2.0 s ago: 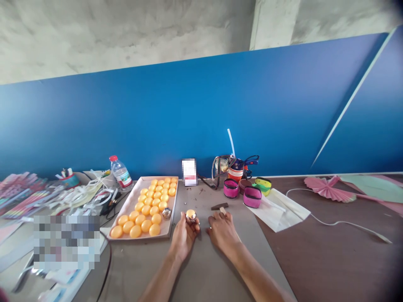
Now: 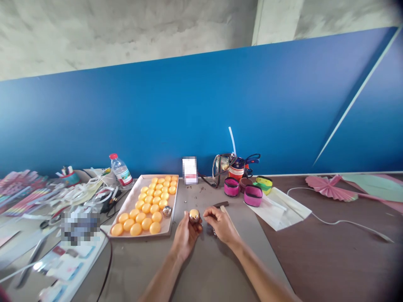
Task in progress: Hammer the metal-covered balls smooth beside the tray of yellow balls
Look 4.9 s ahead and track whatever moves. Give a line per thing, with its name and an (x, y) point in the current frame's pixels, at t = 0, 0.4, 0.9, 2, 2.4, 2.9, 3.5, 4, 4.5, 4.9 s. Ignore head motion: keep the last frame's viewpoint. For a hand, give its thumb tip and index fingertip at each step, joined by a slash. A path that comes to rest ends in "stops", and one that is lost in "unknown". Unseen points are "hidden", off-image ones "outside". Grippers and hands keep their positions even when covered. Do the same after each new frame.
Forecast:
yellow ball partly covered in metal pieces: (195, 216) (196, 217) (197, 217) (191, 215) (191, 214) (190, 214) (190, 214) (191, 215) (185, 212) (186, 212)
left hand: (189, 210)/(197, 216) (191, 211)/(199, 218) (191, 213)/(200, 218) (187, 210)/(195, 214) (186, 210)/(194, 213) (185, 210)/(192, 212) (186, 210)/(192, 214) (186, 210)/(193, 214) (181, 208)/(187, 211) (182, 209)/(188, 211)
right hand: (206, 217)/(204, 219) (203, 219)/(202, 220) (204, 220)/(204, 221) (209, 215)/(206, 213) (208, 227)/(205, 227) (205, 228)/(203, 228) (207, 220)/(204, 224) (209, 221)/(205, 224) (205, 224)/(199, 222) (203, 224)/(201, 227)

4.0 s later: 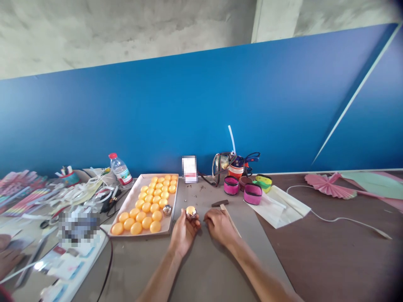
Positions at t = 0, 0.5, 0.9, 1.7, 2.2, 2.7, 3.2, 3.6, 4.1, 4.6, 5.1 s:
left hand: (186, 208)/(193, 212) (181, 207)/(187, 210) (182, 207)/(188, 210) (182, 207)/(188, 210) (186, 207)/(193, 212) (192, 211)/(196, 211) (194, 213)/(196, 210) (197, 215)/(196, 210) (197, 216)/(197, 210) (188, 210)/(193, 209) (185, 208)/(190, 208)
right hand: (209, 219)/(205, 222) (205, 222)/(199, 220) (203, 222)/(201, 226) (205, 223)/(201, 227) (205, 213)/(204, 212) (203, 217)/(202, 217) (203, 217)/(203, 217) (205, 218)/(207, 218) (204, 216)/(206, 217) (203, 230)/(203, 226) (206, 227)/(205, 223)

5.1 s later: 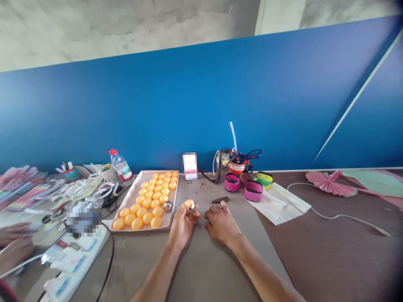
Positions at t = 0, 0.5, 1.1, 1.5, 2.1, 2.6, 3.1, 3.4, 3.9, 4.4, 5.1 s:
yellow ball partly covered in metal pieces: (190, 206) (185, 205) (189, 206) (194, 208) (198, 209) (199, 211) (198, 210) (193, 208) (191, 207) (190, 207) (196, 209)
left hand: (186, 204)/(191, 205) (182, 203)/(186, 205) (185, 204)/(189, 205) (190, 207)/(193, 204) (194, 209)/(197, 204) (195, 211)/(198, 205) (195, 209)/(199, 206) (188, 206)/(194, 204) (186, 204)/(192, 204) (185, 204)/(191, 206) (191, 206)/(198, 207)
right hand: (207, 223)/(205, 219) (211, 224)/(208, 224) (211, 218)/(206, 217) (206, 211)/(204, 210) (204, 212)/(204, 214) (205, 214)/(206, 214) (207, 209)/(206, 212) (209, 219)/(207, 213) (214, 220)/(212, 223) (209, 209)/(208, 211) (204, 214)/(202, 216)

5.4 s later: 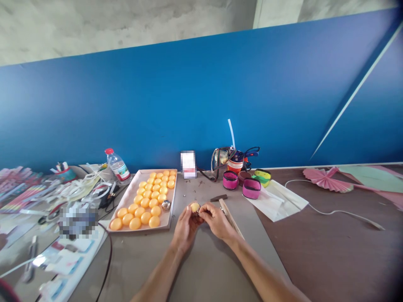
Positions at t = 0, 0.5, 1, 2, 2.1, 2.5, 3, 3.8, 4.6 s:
left hand: (190, 207)/(197, 205) (192, 208)/(198, 206) (187, 204)/(194, 206) (183, 203)/(190, 205) (185, 204)/(192, 204) (190, 206)/(197, 207) stops
right hand: (202, 213)/(201, 216) (202, 213)/(202, 215) (207, 206)/(206, 204) (206, 211)/(205, 212) (203, 210)/(204, 212) (204, 209)/(205, 211) (202, 211)/(204, 214) (206, 206)/(205, 209) (213, 214)/(212, 212)

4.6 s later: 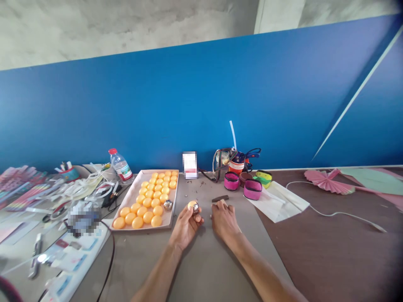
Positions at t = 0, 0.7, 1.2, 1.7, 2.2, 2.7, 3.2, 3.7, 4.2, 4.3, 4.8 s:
left hand: (192, 207)/(196, 203) (189, 205)/(195, 206) (190, 205)/(196, 206) (191, 206)/(196, 205) (193, 207)/(198, 202) (194, 207)/(198, 206) (194, 208)/(199, 206) (194, 208)/(200, 208) (195, 209)/(201, 209) (194, 208)/(201, 211) (187, 204)/(194, 208)
right hand: (214, 214)/(213, 212) (212, 218)/(210, 221) (212, 205)/(206, 207) unknown

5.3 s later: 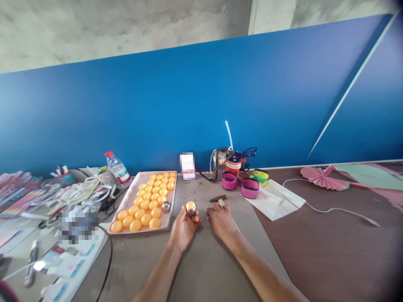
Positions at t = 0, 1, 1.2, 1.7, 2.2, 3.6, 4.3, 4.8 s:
yellow ball partly covered in metal pieces: (191, 208) (195, 210) (196, 210) (197, 211) (198, 212) (194, 209) (196, 211) (197, 212)
right hand: (211, 215)/(208, 216) (204, 209)/(203, 211) (203, 211)/(203, 213) (202, 213)/(205, 214) (206, 208)/(206, 209) (214, 211)/(211, 212) (206, 207)/(207, 210) (204, 210)/(206, 211)

